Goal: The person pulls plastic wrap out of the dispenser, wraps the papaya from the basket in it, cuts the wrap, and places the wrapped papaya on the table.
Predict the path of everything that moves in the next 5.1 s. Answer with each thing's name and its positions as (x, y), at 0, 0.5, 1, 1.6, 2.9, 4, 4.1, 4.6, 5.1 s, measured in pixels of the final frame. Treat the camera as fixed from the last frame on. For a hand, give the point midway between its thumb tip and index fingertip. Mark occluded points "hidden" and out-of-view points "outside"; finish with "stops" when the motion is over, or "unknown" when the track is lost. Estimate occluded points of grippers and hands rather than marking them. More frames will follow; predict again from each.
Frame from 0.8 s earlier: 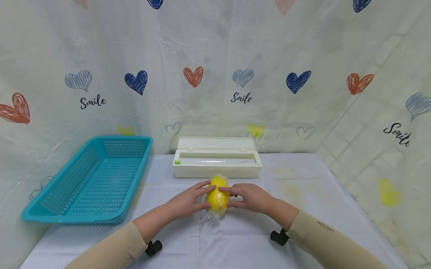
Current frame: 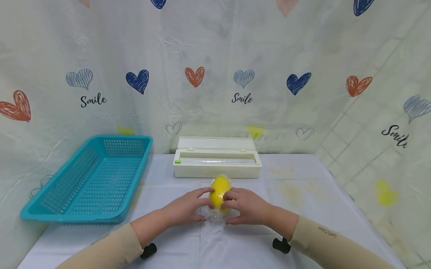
left hand: (215, 216) (219, 215) (216, 211) (218, 209) (220, 206) (228, 190) (229, 189) (226, 194) (222, 201)
right hand: (230, 217) (228, 217) (230, 218) (230, 213) (230, 206) (231, 197) (231, 196) (232, 196) (243, 180)

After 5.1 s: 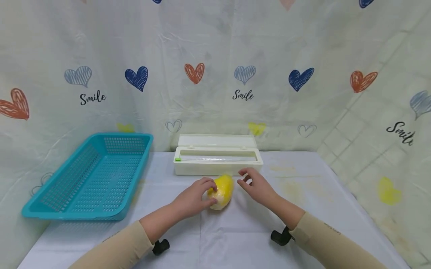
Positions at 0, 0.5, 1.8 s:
left hand: (223, 199) (213, 191) (219, 190)
right hand: (244, 178) (240, 183) (236, 196)

